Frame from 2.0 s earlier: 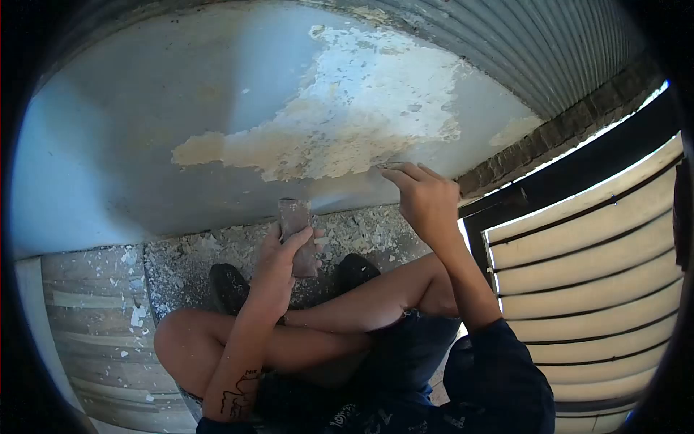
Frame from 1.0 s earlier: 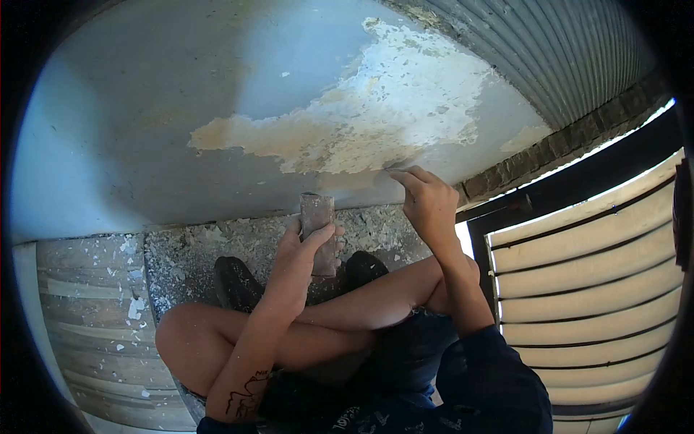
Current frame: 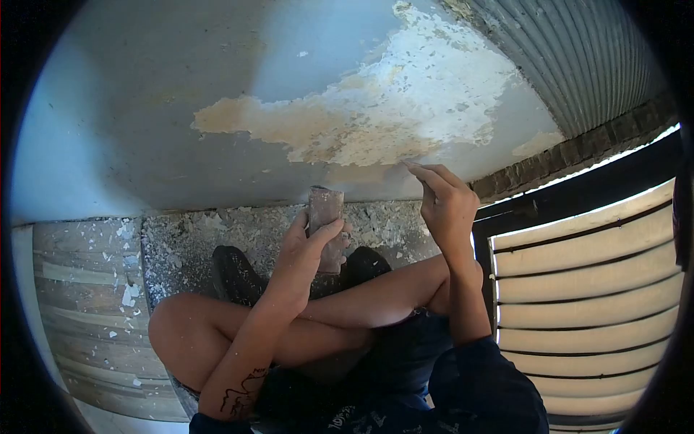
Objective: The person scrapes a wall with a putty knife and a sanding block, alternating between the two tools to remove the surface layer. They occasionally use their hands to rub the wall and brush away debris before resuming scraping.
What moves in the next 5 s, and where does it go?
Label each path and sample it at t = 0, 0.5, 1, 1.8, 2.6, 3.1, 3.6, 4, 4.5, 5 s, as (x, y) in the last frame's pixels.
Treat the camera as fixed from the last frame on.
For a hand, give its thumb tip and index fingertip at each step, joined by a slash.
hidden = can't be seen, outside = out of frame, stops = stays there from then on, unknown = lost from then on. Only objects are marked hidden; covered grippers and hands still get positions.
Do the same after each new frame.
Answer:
flat metal scraper blade: (414, 167) (399, 167) (392, 170) (410, 170) (395, 172) (396, 173) (394, 175) (409, 172) (397, 175) (383, 176)
right hand: (427, 184)/(412, 169) (424, 184)/(409, 169) (410, 189)/(394, 175) (419, 184)/(408, 166) (406, 191)/(395, 172) (408, 185)/(401, 171) (406, 188)/(397, 176) (417, 185)/(408, 172) (408, 192)/(398, 176) (394, 188)/(385, 174)

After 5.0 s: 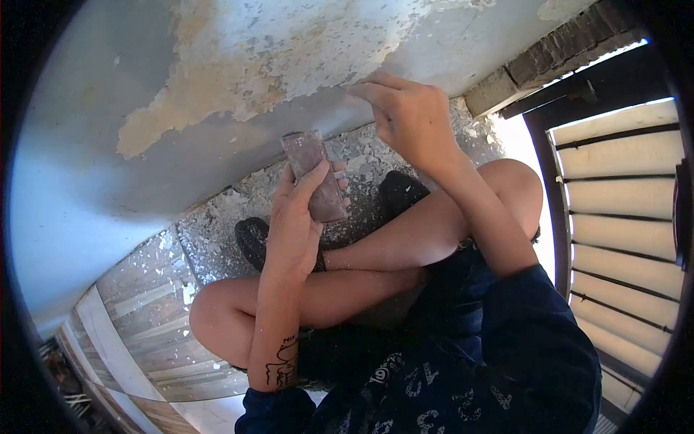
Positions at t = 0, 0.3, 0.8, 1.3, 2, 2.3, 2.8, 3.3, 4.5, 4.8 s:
folded brown sandpaper block: (314, 176) (316, 177) (318, 181) (317, 180) (271, 179) (282, 181) (266, 182) (240, 186) (243, 176) (244, 176)
flat metal scraper blade: (356, 89) (352, 92) (346, 89) (339, 92) (350, 155) (335, 169) (340, 161) (304, 112) stops
left hand: (322, 165)/(319, 150) (322, 164)/(321, 149) (325, 166)/(323, 150) (323, 166)/(321, 153) (290, 171)/(284, 167) (299, 178)/(292, 176) (292, 175)/(292, 176) (253, 170)/(256, 170) (257, 165)/(259, 164) (260, 164)/(262, 164)
right hand: (379, 99)/(356, 86) (371, 113)/(362, 104) (372, 104)/(347, 89) (361, 115)/(334, 99) (339, 161)/(334, 146) (321, 186)/(320, 173) (325, 170)/(319, 155) (324, 124)/(301, 116) (334, 115)/(303, 101) (325, 110)/(300, 106)

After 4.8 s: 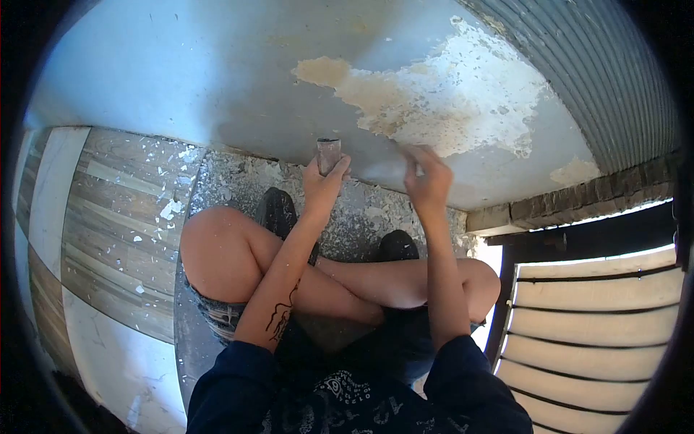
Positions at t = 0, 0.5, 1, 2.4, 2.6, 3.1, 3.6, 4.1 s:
flat metal scraper blade: (407, 151) (425, 153) (419, 159) (408, 151) (425, 155) (389, 156) (423, 158) (407, 154)
right hand: (413, 158)/(405, 146) (427, 161)/(423, 144) (420, 160)/(415, 150) (412, 152)/(406, 144) (419, 157)/(415, 147) (393, 163)/(388, 155) (416, 158)/(412, 149) (412, 158)/(409, 150)

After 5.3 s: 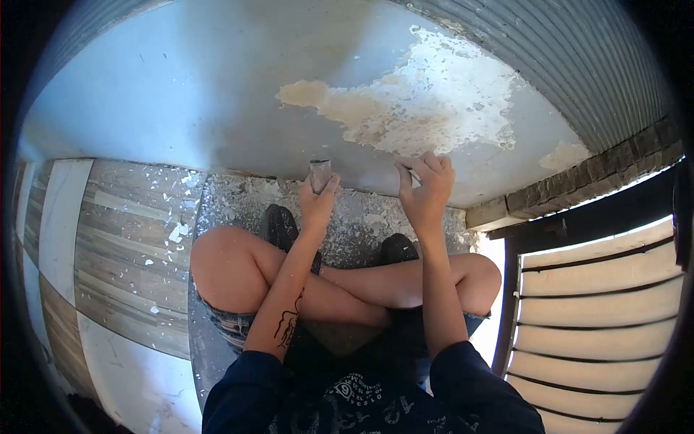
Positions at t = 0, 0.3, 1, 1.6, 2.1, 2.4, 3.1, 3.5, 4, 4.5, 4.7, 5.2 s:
folded brown sandpaper block: (320, 178) (323, 180) (323, 179) (324, 178) (322, 177) (321, 177) (313, 172) (276, 165) (269, 165) (278, 165) stops
flat metal scraper blade: (408, 169) (394, 167) (396, 159) (387, 159) (387, 159) (373, 157) (377, 154) (364, 150) (376, 152) (362, 150) (360, 148) (358, 156)
left hand: (336, 175)/(334, 176) (338, 180)/(334, 176) (339, 178)/(335, 176) (339, 179)/(336, 180) (337, 176)/(335, 177) (337, 177)/(335, 178) (329, 167)/(325, 165) (290, 150)/(289, 151) (281, 149)/(280, 150) (291, 150)/(291, 150) stops
right hand: (403, 171)/(401, 162) (391, 166)/(387, 159) (387, 160)/(385, 152) (390, 159)/(387, 151) (384, 159)/(382, 149) (370, 158)/(367, 152) (369, 153)/(370, 151) (364, 148)/(362, 145) (369, 156)/(368, 151) (363, 151)/(359, 146) (363, 149)/(359, 144) (362, 159)/(360, 154)

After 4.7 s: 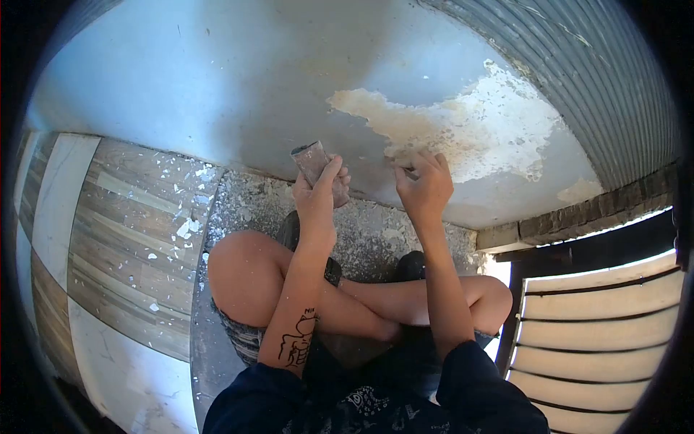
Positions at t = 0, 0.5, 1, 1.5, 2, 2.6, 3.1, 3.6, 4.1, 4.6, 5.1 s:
folded brown sandpaper block: (320, 174) (318, 173) (304, 151) (269, 174) (381, 173) (316, 197) (352, 167) (352, 177) (342, 173) stops
flat metal scraper blade: (403, 166) (400, 174) (403, 154) (535, 196) (583, 238) (413, 191) (432, 167) (410, 181) (403, 183) (400, 167) (407, 169)
left hand: (337, 159)/(334, 159) (336, 160)/(333, 161) (316, 155)/(288, 119) (338, 176)/(295, 99) (470, 195)/(443, 121) (354, 192)/(339, 170) (383, 158)/(377, 152) (379, 172)/(374, 166) (370, 177)/(361, 167) (357, 171)/(355, 165) (364, 171)/(362, 165)
right hand: (406, 168)/(404, 162) (403, 177)/(403, 172) (395, 156)/(401, 139) (535, 190)/(553, 129) (603, 227)/(613, 178) (414, 200)/(400, 177) (437, 172)/(433, 154) (420, 203)/(439, 145) (401, 178)/(397, 170) (405, 170)/(402, 160) (408, 172)/(408, 159)

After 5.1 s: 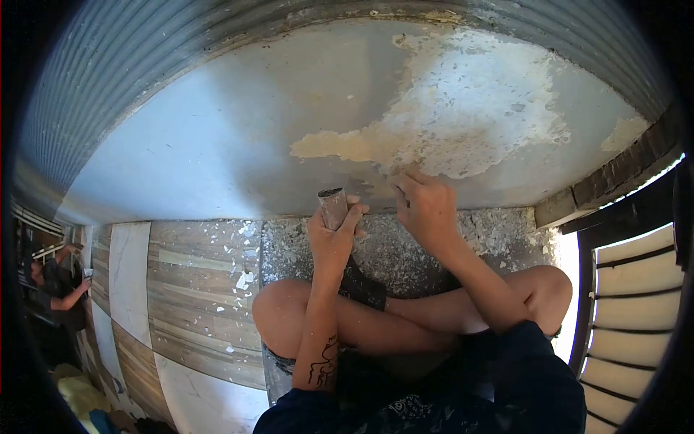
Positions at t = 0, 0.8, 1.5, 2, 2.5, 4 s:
flat metal scraper blade: (398, 189) (393, 181) (386, 185) (393, 179) (392, 180) (412, 175)
right hand: (401, 191)/(396, 178) (404, 197)/(394, 180) (394, 195)/(385, 177) (399, 188)/(392, 172) (401, 191)/(393, 172) (409, 180)/(403, 165)

